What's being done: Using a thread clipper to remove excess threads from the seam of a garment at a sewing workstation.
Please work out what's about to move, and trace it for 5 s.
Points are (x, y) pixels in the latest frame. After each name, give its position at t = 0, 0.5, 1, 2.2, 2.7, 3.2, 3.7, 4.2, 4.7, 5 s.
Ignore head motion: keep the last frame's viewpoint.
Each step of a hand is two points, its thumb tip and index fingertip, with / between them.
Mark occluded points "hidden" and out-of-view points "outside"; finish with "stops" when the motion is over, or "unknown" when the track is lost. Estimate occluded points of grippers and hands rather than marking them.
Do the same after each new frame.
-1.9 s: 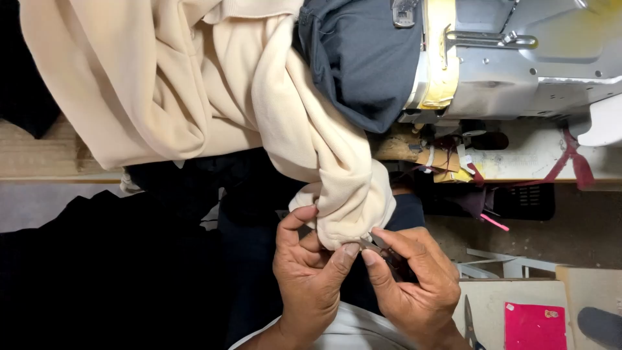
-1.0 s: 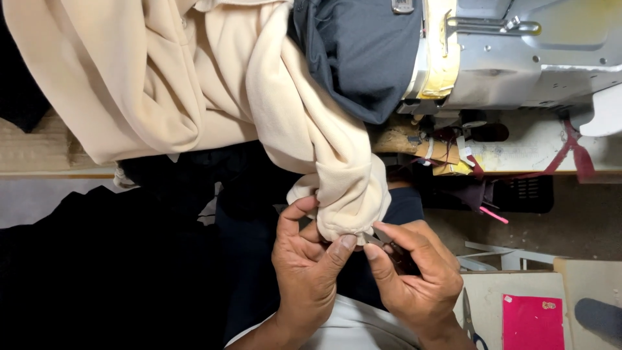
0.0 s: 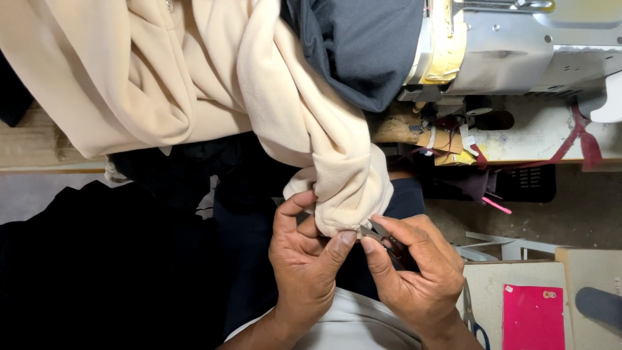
cream sweatshirt: (212, 87) (212, 87) (209, 86) (213, 84) (211, 84) (212, 86) (212, 82) (185, 58) (165, 52) (163, 52)
black metal thread clipper: (389, 243) (389, 242) (411, 238) (392, 247) (392, 248) (390, 240) (417, 255) (432, 222) (427, 143) (443, 151)
left hand: (349, 240)/(315, 194) (352, 243)/(319, 197) (358, 246)/(328, 205) (350, 238)/(330, 201) (351, 239)/(328, 201) (361, 250)/(339, 210) (352, 243)/(329, 204) (359, 199)/(358, 221) (356, 212)/(364, 223) (349, 196)/(363, 211)
right hand: (363, 241)/(375, 219) (367, 242)/(375, 221) (394, 239)/(406, 216) (370, 247)/(380, 223) (369, 247)/(381, 223) (381, 256)/(383, 232) (383, 248)/(397, 220) (393, 214)/(407, 193) (384, 139)/(398, 125) (396, 149)/(417, 114)

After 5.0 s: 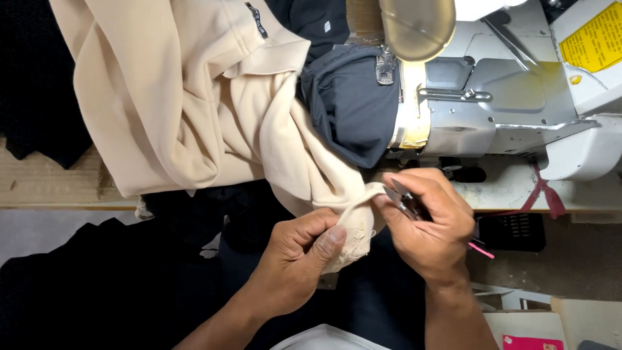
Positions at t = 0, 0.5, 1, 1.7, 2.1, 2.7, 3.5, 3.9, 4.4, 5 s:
black metal thread clipper: (408, 202) (399, 249) (391, 255) (393, 256) (391, 257) (395, 256) (366, 282) (428, 254) (397, 191) (414, 230)
left hand: (343, 233)/(353, 245) (351, 234)/(356, 246) (352, 237)/(352, 252) (352, 238)/(356, 252) (350, 237)/(353, 250) (349, 247)/(353, 256) (358, 255)/(360, 257) (343, 249)/(341, 262) (347, 258)/(345, 258) (355, 213)/(357, 215)
right hand: (376, 200)/(388, 177) (373, 250)/(387, 228) (367, 250)/(379, 233) (369, 253)/(382, 234) (370, 255)/(383, 240) (377, 255)/(391, 240) (364, 254)/(368, 248) (404, 238)/(404, 240) (377, 190)/(380, 170) (378, 226)/(396, 205)

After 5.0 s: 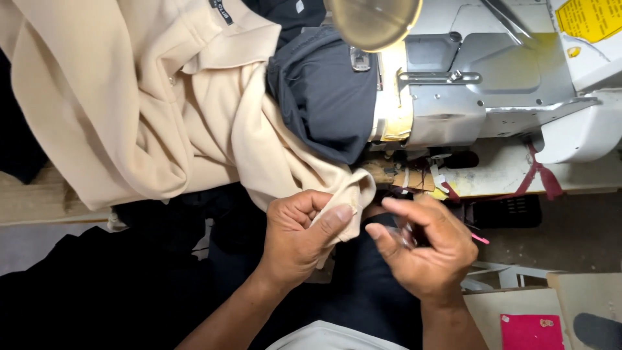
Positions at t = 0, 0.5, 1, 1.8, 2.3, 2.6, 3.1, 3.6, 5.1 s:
cream sweatshirt: (194, 132) (204, 127) stops
black metal thread clipper: (408, 231) (376, 257) (411, 232) (396, 248) (392, 248) (393, 251) (395, 246) (392, 248) (399, 248)
left hand: (344, 214)/(347, 216) (355, 221)/(362, 223) (349, 227)/(357, 227) (352, 231)/(359, 233) (355, 234)/(363, 237) stops
right hand: (370, 228)/(389, 204) (368, 226)/(371, 211) (385, 218)/(390, 217) (372, 243)/(391, 228) (369, 244)/(391, 224) (373, 243)/(393, 231) (374, 240)/(392, 224) (372, 240)/(390, 228) (376, 246)/(391, 230)

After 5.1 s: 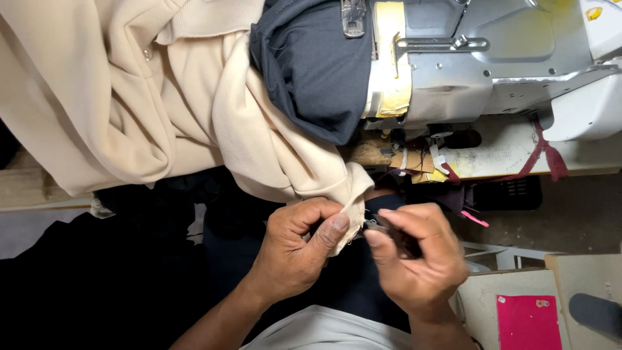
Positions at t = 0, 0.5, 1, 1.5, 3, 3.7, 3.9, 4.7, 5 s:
black metal thread clipper: (392, 233) (394, 250) (434, 225) (384, 241) (379, 242) (470, 217) (406, 239) (402, 237) (374, 259)
left hand: (345, 223)/(351, 225) (348, 230)/(351, 232) (336, 230)/(342, 238) (339, 232)/(343, 243) (339, 231)/(341, 243) (322, 235)/(324, 249) (327, 237)/(328, 250) (323, 247)/(325, 256) (321, 248)/(326, 253)
right hand: (368, 231)/(383, 214) (364, 229)/(366, 228) (403, 200)/(406, 203) (364, 240)/(380, 219) (352, 239)/(366, 217) (488, 233)/(473, 192) (370, 241)/(374, 216) (370, 231)/(373, 234) (343, 247)/(344, 234)

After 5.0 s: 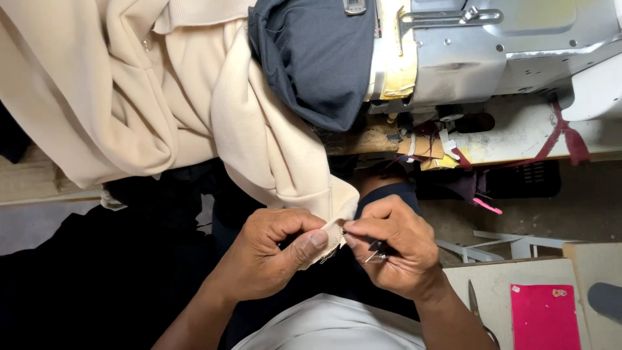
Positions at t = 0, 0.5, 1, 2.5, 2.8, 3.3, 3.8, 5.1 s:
cream sweatshirt: (178, 101) (180, 99) (183, 107) (156, 94) (160, 91) (164, 94) stops
black metal thread clipper: (379, 251) (437, 237) (383, 243) (398, 187) (399, 192) (391, 209) (426, 199) (386, 210)
left hand: (324, 239)/(329, 245) (323, 241)/(324, 252) (322, 227)/(328, 238) (357, 185)/(368, 177) (354, 188)/(366, 184) (347, 192)/(362, 194) (347, 201)/(354, 206) (346, 200)/(355, 202)
right hand: (347, 239)/(348, 226) (407, 217)/(412, 212) (338, 252)/(373, 191) (375, 184)/(394, 160) (372, 196)/(387, 169) (360, 196)/(368, 173) (393, 181)/(395, 186) (367, 206)/(385, 184)

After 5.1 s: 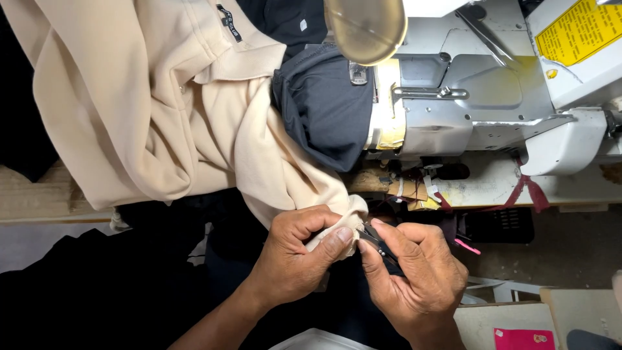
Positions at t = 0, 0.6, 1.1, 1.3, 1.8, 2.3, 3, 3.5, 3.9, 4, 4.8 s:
black metal thread clipper: (381, 246) (398, 246) (380, 251) (379, 250) (378, 252) (408, 252) (397, 253) (370, 276) (402, 244) (407, 239) (375, 254)
left hand: (347, 236)/(354, 238) (347, 239)/(348, 248) (341, 240)/(346, 247) (343, 241)/(348, 247) (346, 247)/(351, 254) (329, 245)/(332, 256) (332, 259)/(337, 263) (337, 263)/(347, 258) (336, 261)/(347, 258) (334, 260)/(346, 260) (340, 249)/(347, 251)
right hand: (364, 242)/(380, 223) (375, 249)/(388, 228) (360, 248)/(376, 228) (361, 247)/(374, 227) (357, 254)/(369, 233) (377, 250)/(381, 226) (371, 245)/(375, 250) (345, 264)/(353, 258) (374, 235)/(385, 238) (380, 225)/(389, 231) (360, 254)/(376, 237)

